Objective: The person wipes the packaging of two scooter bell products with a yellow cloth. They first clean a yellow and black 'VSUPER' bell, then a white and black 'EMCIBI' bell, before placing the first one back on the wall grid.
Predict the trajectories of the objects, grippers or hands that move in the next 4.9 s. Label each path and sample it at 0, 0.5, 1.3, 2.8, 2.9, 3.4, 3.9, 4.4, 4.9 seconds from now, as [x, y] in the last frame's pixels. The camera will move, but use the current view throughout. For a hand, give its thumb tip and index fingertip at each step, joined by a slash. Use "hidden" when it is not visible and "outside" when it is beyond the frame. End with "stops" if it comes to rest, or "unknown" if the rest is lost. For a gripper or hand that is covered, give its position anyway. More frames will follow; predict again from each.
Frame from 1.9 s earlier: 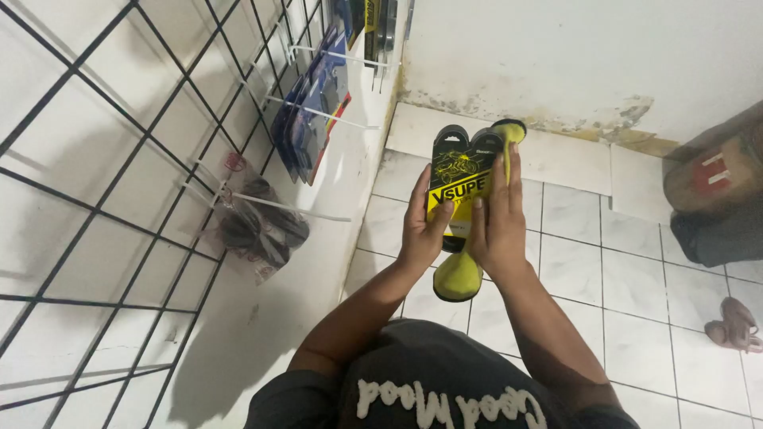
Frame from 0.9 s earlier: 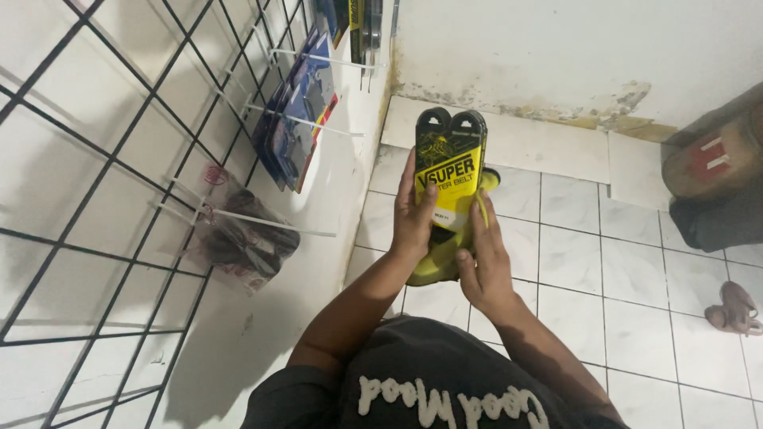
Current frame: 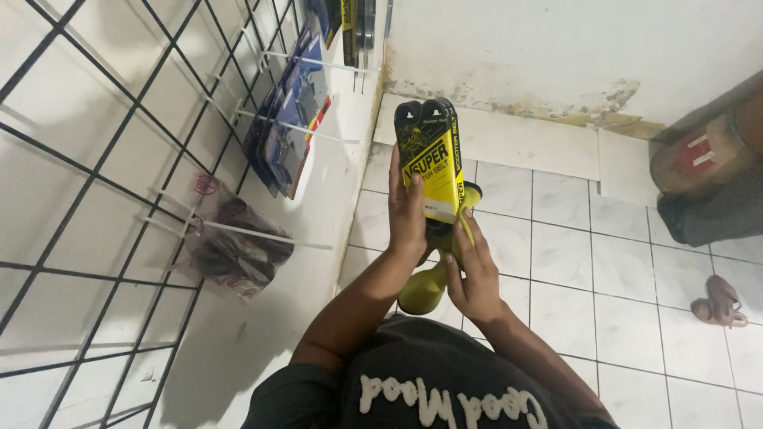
yellow and black VSUPER scooter belt pack: [430, 162] [446, 186] [442, 172] [454, 195] [452, 194] [446, 195] [446, 198] [450, 195] [445, 161]
yellow cloth with dark edging: [441, 265] [466, 247] [458, 236] [450, 239] [451, 241] [448, 240] [453, 240] [458, 239] [452, 225]
left hand: [413, 173]/[390, 146] [435, 191]/[412, 160] [433, 183]/[414, 150] [440, 204]/[460, 175] [438, 205]/[459, 178] [436, 210]/[457, 182] [432, 212]/[451, 179] [417, 209]/[446, 192] [400, 171]/[431, 164]
right hand: [448, 254]/[455, 222] [466, 200]/[474, 153] [452, 235]/[456, 223] [435, 235]/[445, 186] [437, 232]/[449, 180] [449, 230]/[459, 179] [457, 222]/[467, 172] [474, 214]/[488, 165] [461, 225]/[469, 182]

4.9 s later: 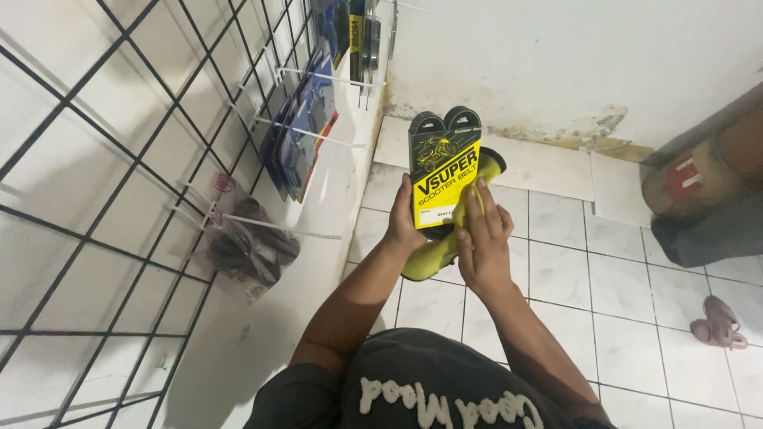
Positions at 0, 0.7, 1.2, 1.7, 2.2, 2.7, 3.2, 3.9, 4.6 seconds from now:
yellow and black VSUPER scooter belt pack: [446, 170] [458, 166] [450, 169] [474, 181] [468, 184] [450, 178] [447, 179] [448, 180] [463, 162]
yellow cloth with dark edging: [453, 230] [458, 222] [443, 235] [446, 227] [441, 231] [431, 247] [437, 261] [456, 232] [462, 227]
left hand: [403, 179]/[432, 173] [412, 172]/[444, 166] [406, 177]/[438, 172] [423, 176]/[445, 192] [426, 186]/[451, 186] [404, 168]/[436, 190] [404, 181]/[440, 182] [442, 202]/[449, 171] [444, 176]/[445, 149]
right hand: [461, 230]/[469, 189] [431, 249]/[418, 227] [444, 254]/[428, 228] [430, 229]/[437, 188] [425, 229]/[439, 184] [420, 252]/[413, 223] [455, 239]/[433, 210] [454, 188]/[473, 145] [481, 205]/[511, 165]

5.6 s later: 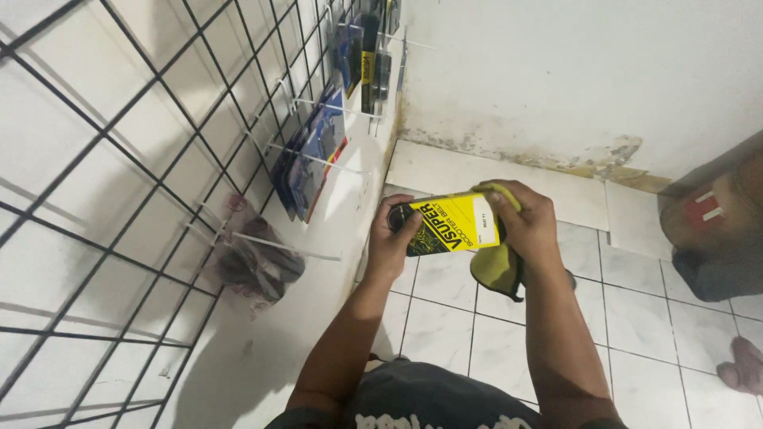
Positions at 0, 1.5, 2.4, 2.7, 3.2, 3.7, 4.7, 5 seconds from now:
yellow and black VSUPER scooter belt pack: [451, 224] [449, 201] [443, 202] [448, 200] [467, 221] [456, 227] [460, 240] [459, 238]
yellow cloth with dark edging: [497, 248] [482, 211] [478, 229] [489, 205] [496, 221] [491, 223] [490, 246] [486, 244]
left hand: [422, 218]/[411, 201] [414, 207]/[406, 202] [406, 202]/[397, 192] [416, 208]/[407, 203] [458, 246]/[447, 212] [449, 251]/[440, 221] [464, 253]/[449, 241] [465, 250]/[448, 239]
right hand: [488, 198]/[480, 189] [499, 187]/[513, 158] [514, 183]/[505, 155] [503, 197]/[527, 165] [512, 189]/[504, 171] [479, 202]/[487, 164] [469, 221]/[477, 207] [473, 214]/[479, 208]

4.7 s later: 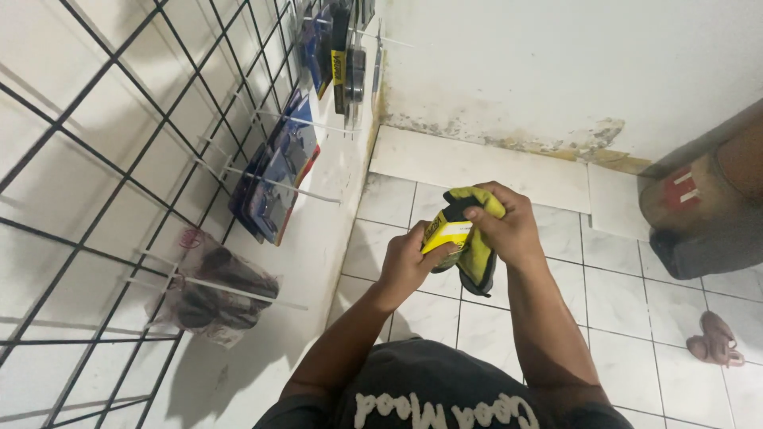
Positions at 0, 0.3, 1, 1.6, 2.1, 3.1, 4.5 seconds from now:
yellow and black VSUPER scooter belt pack: [448, 232] [447, 231] [452, 239] [445, 227] [451, 224] [450, 237] [418, 246]
yellow cloth with dark edging: [478, 238] [474, 237] [481, 238] [500, 231] [473, 234] [473, 245] [447, 247]
left hand: [452, 245]/[437, 233] [453, 243]/[436, 231] [453, 237]/[447, 242] [443, 229]/[438, 229] [459, 242]/[444, 229] [453, 249]/[440, 235] [410, 240]/[417, 239]
right hand: [457, 212]/[465, 197] [462, 205]/[467, 200] [501, 198]/[470, 189] [549, 184]/[545, 176] [467, 205]/[465, 201] [470, 202]/[478, 204] [453, 248]/[447, 209]

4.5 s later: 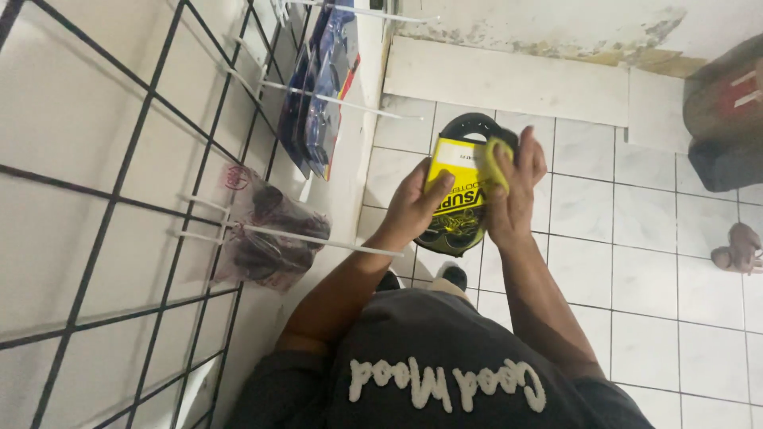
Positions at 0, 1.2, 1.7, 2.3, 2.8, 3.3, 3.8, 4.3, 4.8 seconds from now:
yellow and black VSUPER scooter belt pack: [460, 184] [474, 165] [450, 135] [468, 149] [446, 133] [466, 146] [467, 148] [472, 140] [454, 162]
yellow cloth with dark edging: [492, 185] [452, 240] [440, 193] [446, 197] [441, 188] [455, 197] [458, 189] [457, 192] [456, 202]
left hand: [452, 177]/[457, 176] [461, 182]/[430, 129] [438, 179]/[445, 117] [422, 162]/[445, 162] [424, 156]/[432, 126] [444, 167]/[459, 124] [443, 187]/[465, 142] [453, 171]/[467, 124] [454, 205]/[463, 162]
right hand: [499, 186]/[497, 140] [502, 157]/[489, 150] [427, 239]/[446, 174] [423, 197]/[442, 149] [437, 197]/[460, 148] [461, 164]/[487, 109] [477, 140]/[517, 84] [460, 157]/[507, 107] [483, 145]/[504, 99]

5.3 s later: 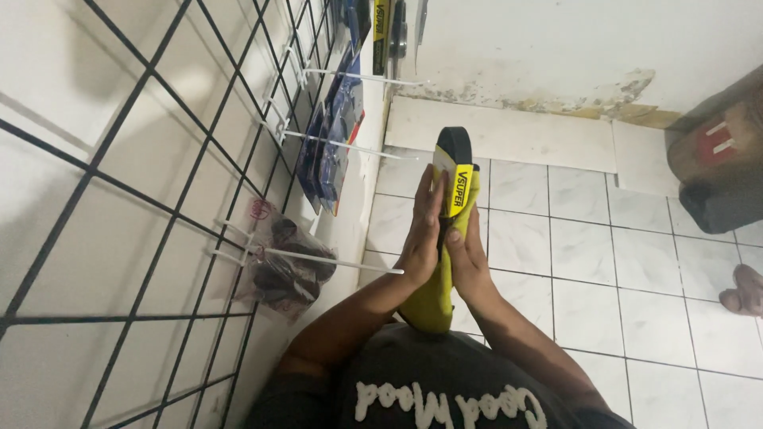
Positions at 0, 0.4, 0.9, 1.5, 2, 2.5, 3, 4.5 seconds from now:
yellow and black VSUPER scooter belt pack: [455, 191] [446, 187] [464, 204] [454, 189] [460, 201] [438, 190] [444, 193] [449, 190]
yellow cloth with dark edging: [441, 262] [450, 251] [450, 269] [447, 254] [452, 238] [446, 245] [444, 257] [437, 268]
left hand: [435, 217]/[447, 174] [432, 208]/[435, 167] [462, 241]/[459, 188] [442, 209]/[452, 174] [437, 219]/[446, 190] [402, 208]/[425, 184] [436, 207]/[409, 171] [409, 185]/[454, 188]
right hand: [448, 225]/[463, 183] [445, 239]/[460, 195] [465, 208]/[476, 164] [451, 225]/[469, 176] [444, 235]/[464, 175] [442, 228]/[475, 184] [461, 243]/[475, 209] [432, 293]/[431, 256]

